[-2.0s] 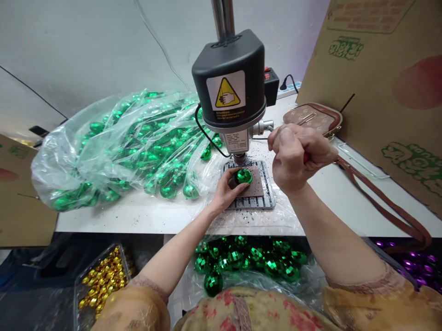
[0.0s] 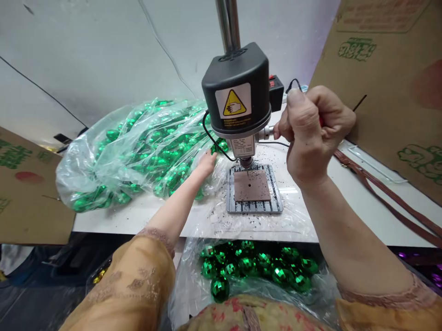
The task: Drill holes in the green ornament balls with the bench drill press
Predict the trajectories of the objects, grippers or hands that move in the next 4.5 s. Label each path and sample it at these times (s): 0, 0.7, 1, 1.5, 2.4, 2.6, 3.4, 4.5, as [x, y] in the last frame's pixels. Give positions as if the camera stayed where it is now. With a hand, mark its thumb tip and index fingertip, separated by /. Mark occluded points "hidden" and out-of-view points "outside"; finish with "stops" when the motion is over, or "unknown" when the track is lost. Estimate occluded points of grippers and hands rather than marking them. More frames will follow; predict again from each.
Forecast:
green faceted ornament ball: [215, 150] [242, 179] [246, 180] [250, 180] [250, 181] [250, 180] hidden hidden
drill press lever with red knob: [318, 120] [318, 121] [318, 120] [319, 115] [308, 158] [304, 164] [315, 129] [312, 135]
left hand: [213, 161]/[219, 156] [244, 184]/[237, 171] [251, 186]/[244, 172] [257, 186]/[247, 172] [258, 186]/[247, 173] [258, 186]/[247, 173] [236, 268]/[230, 254] unknown
right hand: [293, 88]/[295, 131] [299, 87]/[298, 128] [294, 87]/[298, 132] [294, 84]/[297, 127] [285, 143]/[298, 167] [283, 150]/[295, 173] [292, 104]/[298, 135] [288, 107]/[295, 143]

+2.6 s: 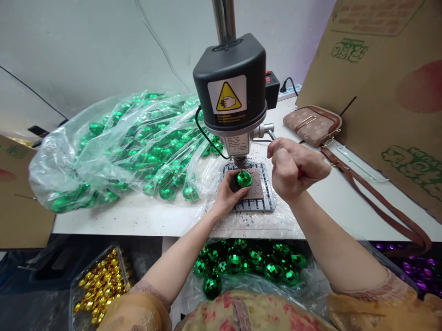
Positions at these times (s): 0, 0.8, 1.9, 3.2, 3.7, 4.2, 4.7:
green faceted ornament ball: hidden hidden hidden [237, 175] [242, 178] stops
drill press lever with red knob: [298, 165] [313, 130] [309, 135] [313, 137] [313, 137] [317, 106] [311, 141]
left hand: [251, 186]/[241, 172] [229, 267]/[223, 253] unknown
right hand: [278, 150]/[289, 174] [291, 102]/[294, 135] [285, 105]/[291, 143] [288, 110]/[295, 146] [288, 110]/[293, 146] [290, 57]/[294, 117] [286, 112]/[290, 150]

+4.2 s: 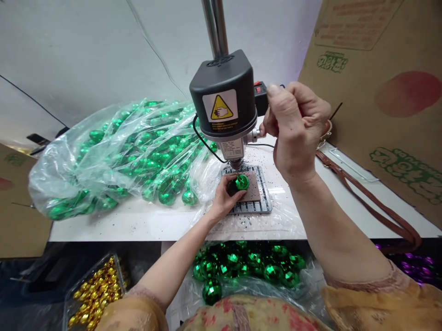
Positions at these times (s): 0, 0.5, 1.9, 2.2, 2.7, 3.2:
green faceted ornament ball: [242, 183] [241, 182] [242, 182] [234, 189] hidden hidden
drill press lever with red knob: [297, 115] [295, 145] [290, 161] [297, 117] [293, 118] [294, 81]
left hand: [246, 190]/[237, 177] [245, 190]/[237, 176] [246, 190]/[237, 176] [242, 197]/[230, 185] [222, 272]/[226, 251] [200, 313]/[207, 274]
right hand: [270, 76]/[279, 124] [271, 120]/[279, 153] [271, 142]/[282, 168] [272, 90]/[288, 124] [273, 84]/[288, 120] [269, 49]/[277, 84]

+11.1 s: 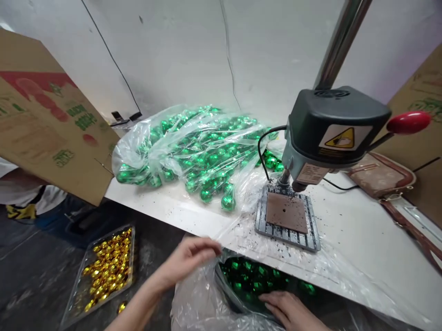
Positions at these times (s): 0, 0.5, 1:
open clear plastic bag with green balls: [252, 290] [248, 261] [248, 261]
left hand: [213, 250]/[219, 248] [147, 144]/[154, 154] [132, 109]/[133, 114]
right hand: [266, 305]/[257, 298] [240, 206]/[244, 190] [224, 194]/[231, 180]

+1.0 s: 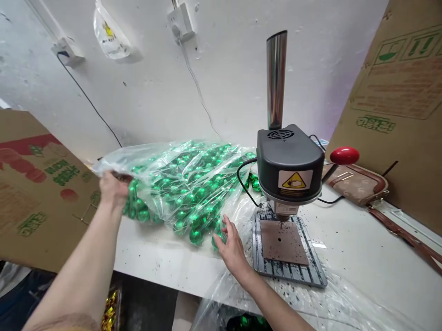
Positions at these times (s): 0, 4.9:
large knotted plastic bag of green balls: [181, 188] [194, 194]
left hand: [113, 163]/[115, 168] [222, 216]/[229, 210]
right hand: [216, 234]/[223, 215] [198, 249]/[201, 235]

